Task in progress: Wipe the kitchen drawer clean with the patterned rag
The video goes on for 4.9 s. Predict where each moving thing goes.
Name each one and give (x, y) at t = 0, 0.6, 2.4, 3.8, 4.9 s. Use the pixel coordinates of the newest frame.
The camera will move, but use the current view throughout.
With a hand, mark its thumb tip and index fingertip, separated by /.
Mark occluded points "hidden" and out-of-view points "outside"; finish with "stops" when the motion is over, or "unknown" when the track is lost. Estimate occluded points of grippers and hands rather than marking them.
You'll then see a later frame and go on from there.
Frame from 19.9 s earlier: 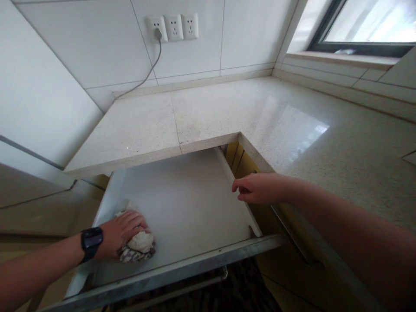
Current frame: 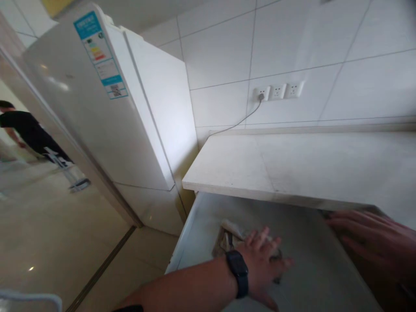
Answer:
patterned beige rag: (242, 249) (248, 246) hidden (353, 274) (337, 235)
left hand: outside/(297, 264) (248, 261)/(267, 238) unknown
right hand: (345, 239)/(328, 223) (386, 224)/(372, 209) (391, 223)/(377, 217) (390, 224)/(377, 220) (390, 225)/(376, 220)

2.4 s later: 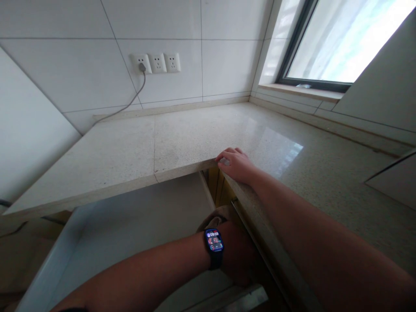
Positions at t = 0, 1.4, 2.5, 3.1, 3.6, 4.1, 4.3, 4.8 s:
patterned beige rag: hidden (214, 206) (209, 183) (214, 205) (220, 224) (211, 196) (209, 195) (208, 194)

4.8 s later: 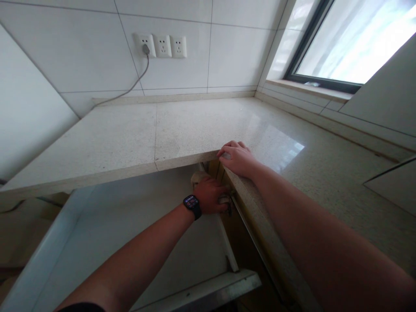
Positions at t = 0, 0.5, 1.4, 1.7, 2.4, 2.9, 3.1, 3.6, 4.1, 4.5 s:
patterned beige rag: (207, 185) (212, 198) (216, 206) (209, 184) (205, 178) (212, 208) (216, 216) (208, 185) (205, 180) (214, 208)
left hand: (227, 206)/(228, 194) (237, 233)/(233, 218) (246, 248)/(237, 231) (231, 207)/(224, 200) (229, 196)/(221, 191) (245, 251)/(236, 236) (251, 267)/(242, 249) (229, 210)/(223, 201) (227, 202)/(221, 195) (244, 255)/(237, 238)

